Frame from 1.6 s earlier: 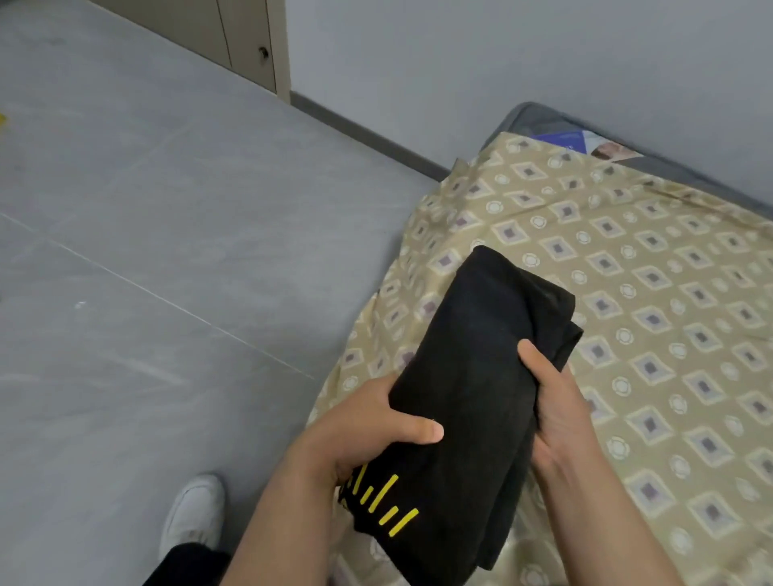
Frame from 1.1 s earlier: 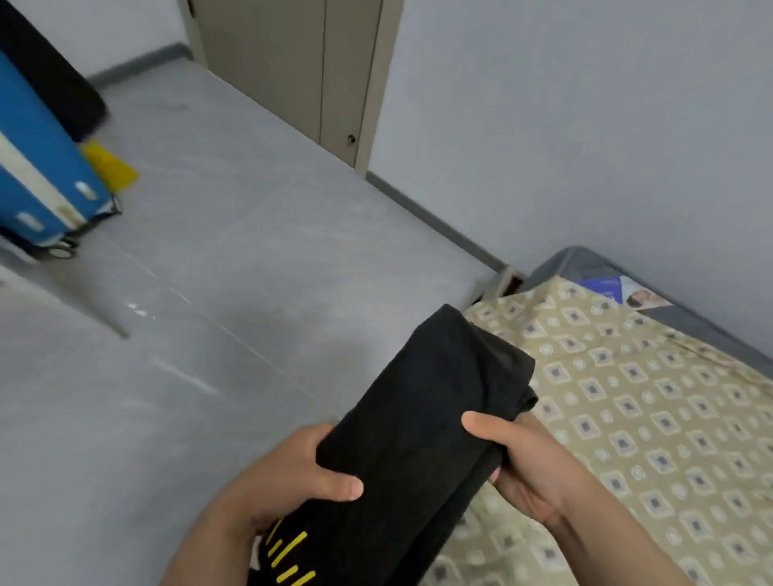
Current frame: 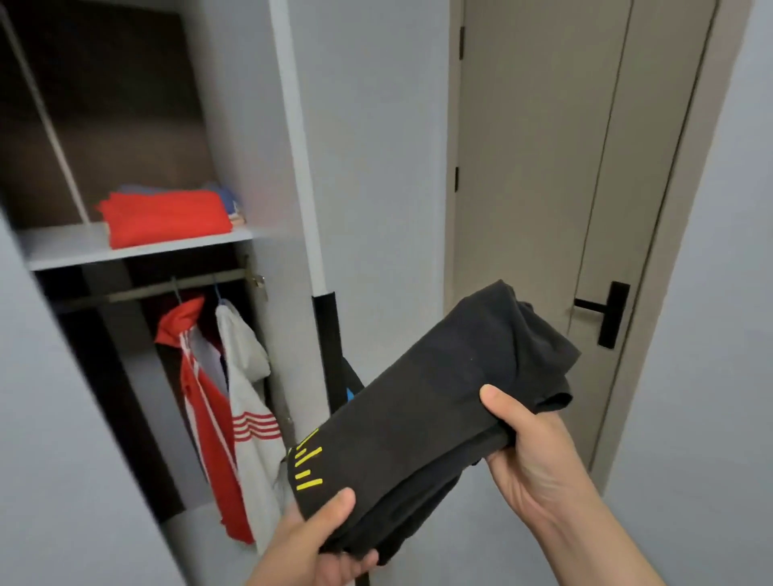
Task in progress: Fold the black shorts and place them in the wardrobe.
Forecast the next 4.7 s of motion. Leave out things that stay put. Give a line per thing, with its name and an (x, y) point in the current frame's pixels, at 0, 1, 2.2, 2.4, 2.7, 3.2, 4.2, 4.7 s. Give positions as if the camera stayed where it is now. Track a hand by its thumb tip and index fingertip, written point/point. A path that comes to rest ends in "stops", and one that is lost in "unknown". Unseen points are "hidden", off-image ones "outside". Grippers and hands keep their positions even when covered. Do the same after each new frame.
black shorts with yellow print: (429, 417) (148, 280) (133, 168) (142, 156) (165, 187) (167, 195) (176, 199) (170, 192)
left hand: (357, 515)/(353, 472) (55, 350)/(6, 325) (68, 165)/(46, 149) (85, 146)/(70, 144) (119, 169)/(109, 172) (118, 179)/(102, 182) (148, 181)/(134, 190) (132, 157)/(125, 172)
right hand: (480, 393)/(481, 359) (173, 267)/(189, 244) (172, 166)/(191, 155) (179, 151)/(197, 143) (197, 184)/(213, 177) (164, 176)/(184, 172) (170, 182)/(201, 189) (177, 173)/(195, 182)

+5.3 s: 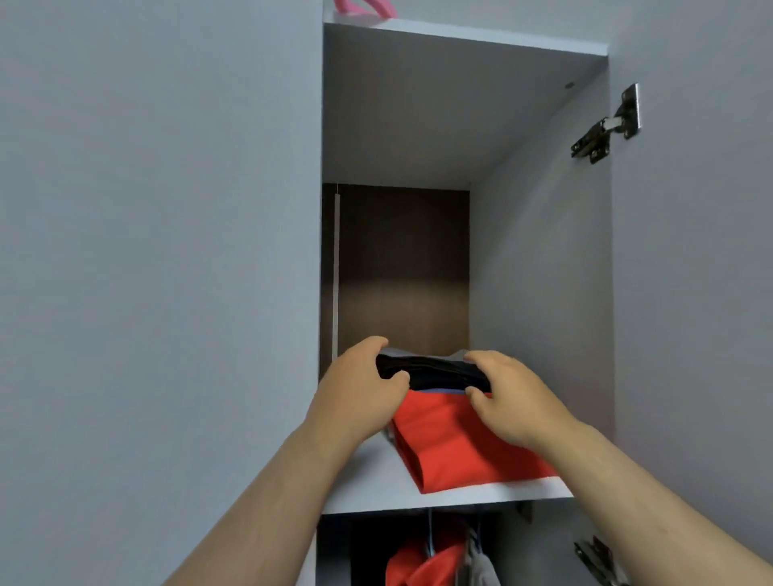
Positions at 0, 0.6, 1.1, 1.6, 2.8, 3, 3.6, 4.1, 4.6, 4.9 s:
white wardrobe door with black handle: (694, 338) (694, 338) (694, 338) outside (560, 416) (533, 399) (497, 403) (487, 395) (486, 425) (478, 447)
left hand: (400, 367)/(388, 332) (417, 481)/(405, 417) outside/(567, 537) outside outside/(194, 503) (208, 555)/(176, 457) (257, 543)/(241, 452) (259, 542)/(240, 449) (264, 538)/(241, 444) (264, 537)/(238, 445)
right hand: (469, 388)/(463, 357) (547, 508)/(529, 444) outside/(768, 555) unknown

